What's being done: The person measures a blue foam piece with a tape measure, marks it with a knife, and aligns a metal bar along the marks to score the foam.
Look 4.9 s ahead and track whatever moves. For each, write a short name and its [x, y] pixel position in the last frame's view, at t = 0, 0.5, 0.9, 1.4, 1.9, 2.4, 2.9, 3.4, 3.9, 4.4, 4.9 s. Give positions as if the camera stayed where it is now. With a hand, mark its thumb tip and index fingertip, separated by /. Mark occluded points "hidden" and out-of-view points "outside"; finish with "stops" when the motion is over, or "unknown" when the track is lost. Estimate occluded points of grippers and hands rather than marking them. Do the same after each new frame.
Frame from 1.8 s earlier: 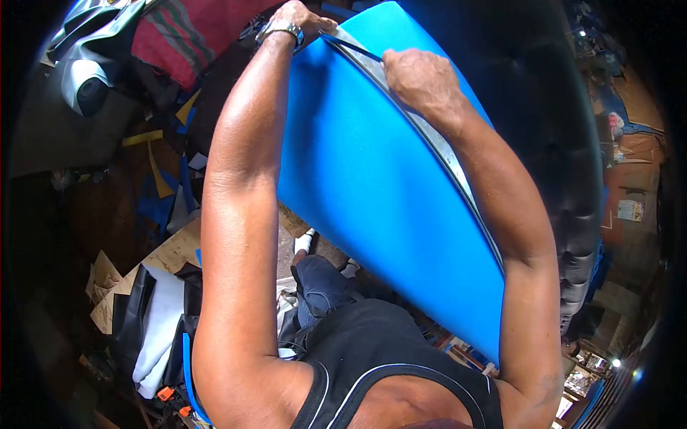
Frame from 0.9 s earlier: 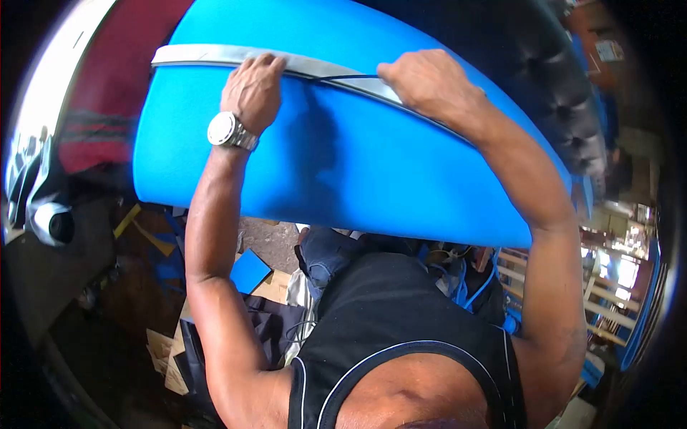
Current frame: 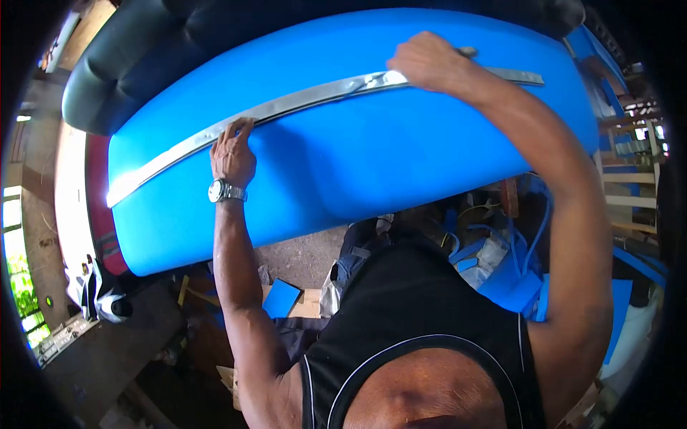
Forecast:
long silver metal bar: [320, 94] [344, 83] [373, 87] [449, 63] [538, 67] [548, 62] [547, 68] [547, 70] [544, 67] [548, 71] [481, 71]
long knife with worn handle: [391, 71] [450, 63] [511, 77] [599, 121] [595, 130] [594, 126] [594, 126] [593, 126] [592, 124] [590, 125] [590, 135]
left hand: [240, 144]/[252, 121] [235, 143]/[245, 119] [249, 144]/[249, 125] [366, 72]/[373, 48] [520, 65]/[522, 50] [532, 65]/[534, 51] [531, 71]/[532, 56] [531, 71]/[532, 57] [527, 69]/[529, 55] [531, 77]/[531, 64] [390, 109]/[391, 89]
right hand: [408, 67]/[409, 69] [467, 68]/[460, 66] [521, 77]/[519, 76] [595, 119]/[592, 122] [594, 128]/[589, 131] [592, 125]/[588, 128] [592, 125]/[589, 130] [592, 125]/[588, 129] [591, 123]/[588, 127] [589, 128]/[586, 129] [586, 134]/[583, 135]

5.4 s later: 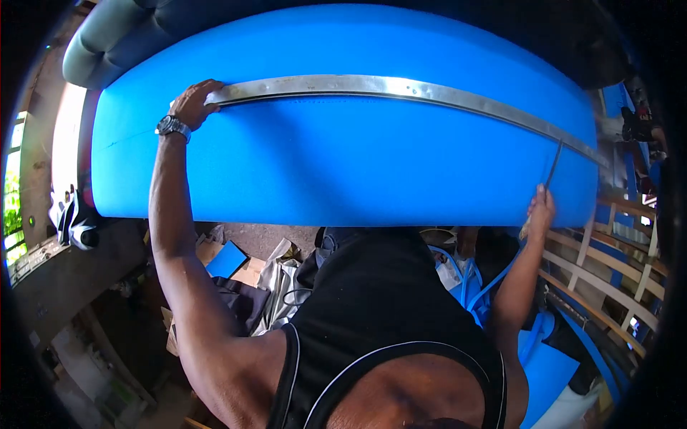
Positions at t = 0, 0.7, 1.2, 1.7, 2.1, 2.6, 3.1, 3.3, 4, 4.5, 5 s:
long silver metal bar: [399, 87] [376, 69] [285, 74] [200, 93] [277, 67] [532, 98] [558, 122] [563, 125] [557, 114] [514, 85] [510, 97]
long knife with worn handle: [546, 186] [543, 180] [460, 100] [223, 87] [322, 56] [568, 114] [617, 159] [617, 161] [616, 170] [605, 154] [579, 201]
left hand: [215, 107]/[221, 83] [146, 113]/[146, 85] [109, 132]/[110, 124] [158, 103]/[154, 105] [192, 86]/[178, 90] [492, 96]/[500, 85] [525, 122]/[530, 110] [531, 122]/[533, 111] [508, 103]/[524, 96] [458, 79]/[482, 74] [478, 99]/[480, 73]
right hand: [541, 184]/[535, 188] [535, 178]/[526, 175] [450, 126]/[456, 115] [221, 86]/[232, 81] [342, 50]/[339, 49] [580, 128]/[576, 126] [619, 165]/[618, 161] [631, 188]/[630, 182] [614, 168]/[613, 168] [605, 145]/[602, 149] [580, 206]/[571, 196]

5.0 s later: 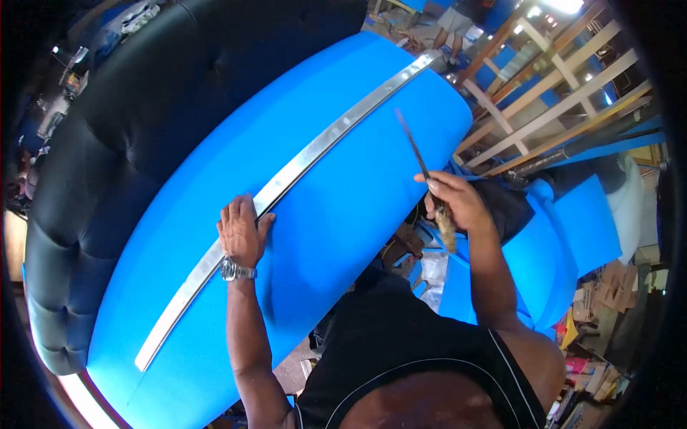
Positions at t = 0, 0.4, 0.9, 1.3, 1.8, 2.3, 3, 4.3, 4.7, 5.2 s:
long silver metal bar: [288, 177] [296, 163] outside outside outside outside outside outside stops
long knife with worn handle: [426, 176] [456, 178] [400, 315] outside outside outside outside outside outside outside
left hand: [268, 216]/[249, 196] [272, 278]/[232, 272] outside outside outside outside outside outside outside unknown
right hand: [431, 181]/[416, 180] [455, 175]/[440, 176] [404, 321]/[386, 324] outside outside outside outside outside outside outside

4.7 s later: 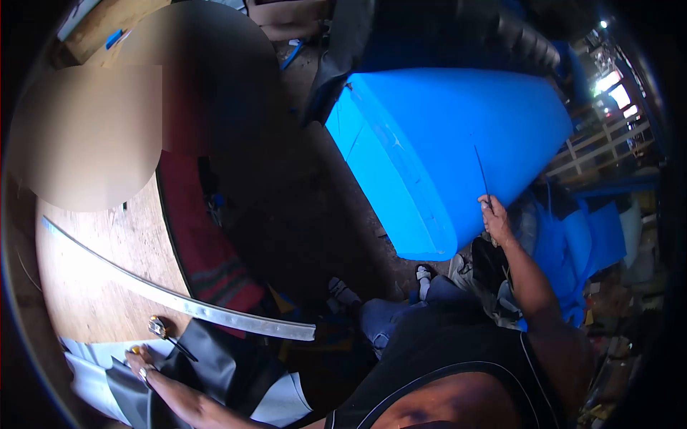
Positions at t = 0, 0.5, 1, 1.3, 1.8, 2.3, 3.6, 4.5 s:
long knife with worn handle: [487, 195] [482, 188] [521, 198] [521, 192] [520, 136] [525, 131] [442, 80] [429, 81]
yellow and black tape measure: [137, 352] [247, 283] [586, 204] [590, 194] [579, 175] [347, 139] [328, 72] [332, 71]
left hand: [127, 342]/[120, 348] [192, 301]/[189, 263] [527, 243]/[500, 223] [530, 238]/[514, 212] [450, 219]/[444, 191] [300, 155]/[294, 154] [301, 78]/[291, 83] [302, 84]/[293, 84]
right hand: [482, 204]/[479, 202] [473, 204]/[463, 196] [522, 221]/[511, 220] [525, 219]/[515, 215] [516, 150]/[509, 151] [516, 130]/[512, 129] [448, 82]/[443, 70] [436, 81]/[429, 69]

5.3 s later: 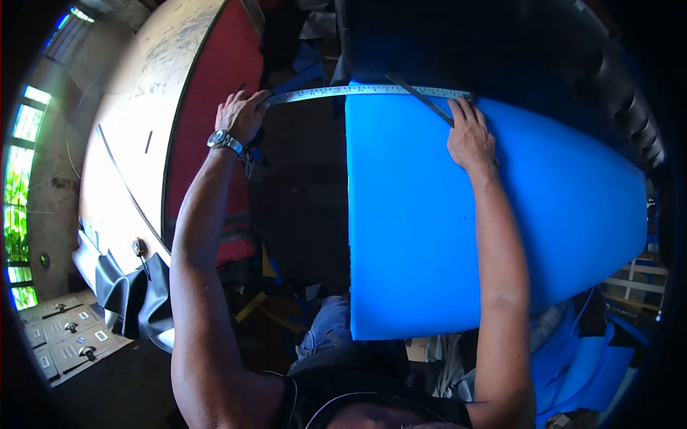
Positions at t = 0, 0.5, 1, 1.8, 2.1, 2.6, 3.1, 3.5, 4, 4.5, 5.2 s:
long knife with worn handle: [445, 118] [442, 119] [447, 111] [506, 122] [498, 115] [569, 133] [542, 334] [509, 388] [488, 357] [483, 342] [483, 380]
yellow and black tape measure: [253, 106] [325, 94] [328, 88] [331, 76] [331, 77] [323, 83] [315, 312] [329, 309] [329, 306] [323, 289] [344, 373]
left hand: [266, 104]/[265, 91] [330, 91]/[328, 91] [337, 88]/[336, 90] [339, 78]/[336, 76] [339, 77]/[336, 75] [331, 83]/[331, 83] [329, 312]/[329, 300] [341, 315]/[338, 303] [343, 312]/[336, 302] [335, 300]/[333, 289] [355, 376]/[357, 366]
right hand: [458, 123]/[455, 99] [456, 127]/[453, 102] [460, 117]/[462, 96] [510, 135]/[505, 138] [502, 130]/[498, 134] [582, 154]/[577, 150] [535, 344]/[531, 335] [502, 396]/[500, 387] [487, 366]/[487, 362] [481, 356]/[482, 352] [477, 389]/[474, 384]

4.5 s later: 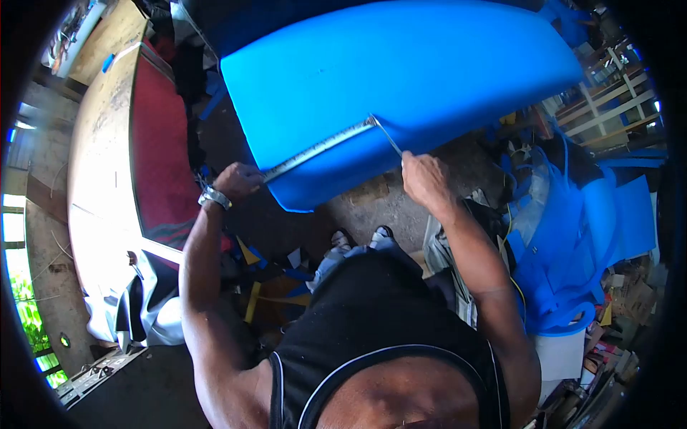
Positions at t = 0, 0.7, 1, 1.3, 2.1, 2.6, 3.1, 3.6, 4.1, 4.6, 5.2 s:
long knife with worn handle: [401, 154] [470, 226] [500, 164] [507, 147] [516, 136] [523, 149] [513, 144] [513, 142] [512, 152] [490, 115] [511, 161]
yellow and black tape measure: [251, 181] [287, 235] [373, 217] [417, 221] [349, 145] [340, 155] [341, 149] [344, 145] [345, 157] [346, 142] [339, 151]
left hand: [262, 184]/[262, 183] [297, 233]/[299, 228] [379, 212]/[376, 212] [418, 216]/[411, 214] [361, 136]/[353, 139] [351, 146]/[344, 147] [352, 140]/[344, 142] [355, 142]/[349, 138] [355, 149]/[349, 152] [354, 136]/[346, 137] [348, 147]/[342, 145]
right hand: [411, 167]/[413, 167] [470, 236]/[465, 235] [490, 172]/[487, 167] [501, 149]/[500, 152] [512, 135]/[505, 135] [522, 153]/[517, 153] [514, 147]/[509, 135] [515, 147]/[510, 125] [514, 157]/[508, 136] [499, 128]/[491, 110] [519, 167]/[510, 149]

